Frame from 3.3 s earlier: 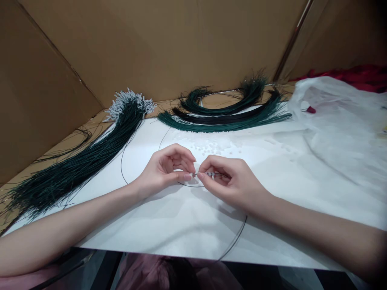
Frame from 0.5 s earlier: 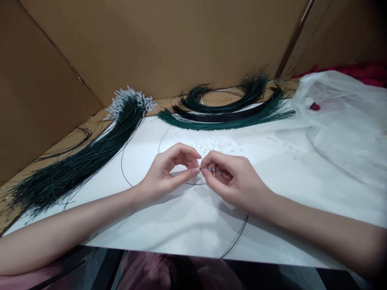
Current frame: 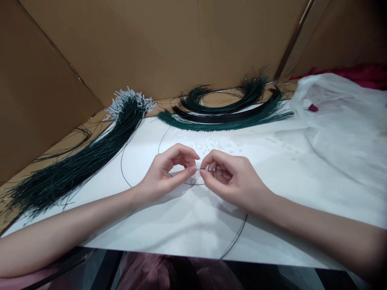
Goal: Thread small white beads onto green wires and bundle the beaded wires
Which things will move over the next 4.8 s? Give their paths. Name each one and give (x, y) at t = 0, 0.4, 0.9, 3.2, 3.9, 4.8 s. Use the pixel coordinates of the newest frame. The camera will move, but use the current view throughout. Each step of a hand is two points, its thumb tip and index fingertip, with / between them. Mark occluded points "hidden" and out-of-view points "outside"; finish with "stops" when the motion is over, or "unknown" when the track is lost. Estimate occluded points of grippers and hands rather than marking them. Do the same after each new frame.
left hand: (196, 171)/(199, 160) (197, 172)/(199, 161) (199, 145)/(200, 143) (283, 104)/(253, 117) (193, 147)/(190, 146) (190, 146)/(187, 146)
right hand: (204, 174)/(205, 174) (206, 175)/(201, 174) (202, 180)/(202, 183) (201, 182)/(199, 184) (202, 182)/(202, 185) (203, 182)/(203, 185)

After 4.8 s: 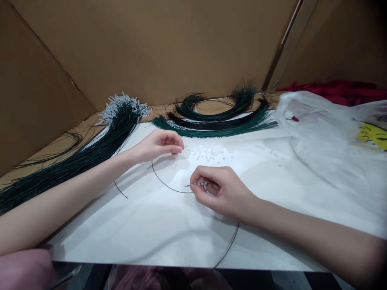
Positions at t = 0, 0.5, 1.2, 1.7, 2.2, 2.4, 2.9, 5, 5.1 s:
left hand: (184, 152)/(181, 152) (189, 180)/(188, 180) (193, 135)/(197, 139) (193, 138)/(193, 142) (182, 136)/(181, 140) (185, 135)/(185, 139) (196, 138)/(196, 141) unknown

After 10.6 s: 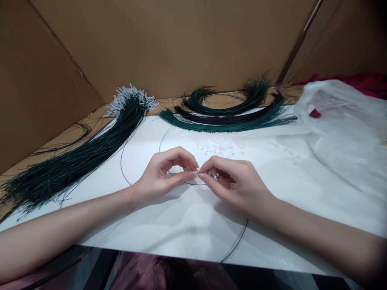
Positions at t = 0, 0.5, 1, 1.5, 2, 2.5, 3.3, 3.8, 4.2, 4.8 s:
right hand: (203, 176)/(203, 180) (202, 178)/(204, 172) (202, 177)/(204, 176) stops

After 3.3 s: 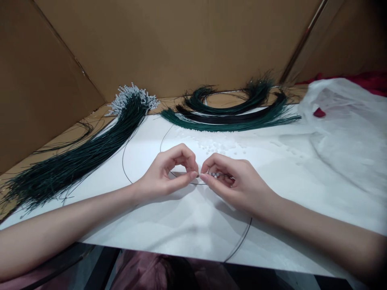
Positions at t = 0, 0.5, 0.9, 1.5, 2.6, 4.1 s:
left hand: (199, 177)/(193, 170) (198, 172)/(195, 168) (198, 175)/(196, 168) (200, 178)/(200, 170) (198, 176)/(198, 171) (203, 167)/(193, 186)
right hand: (203, 176)/(204, 178) (204, 175)/(204, 176) (203, 176)/(204, 177) (204, 175)/(204, 176) (205, 178)/(205, 180) (202, 177)/(202, 166)

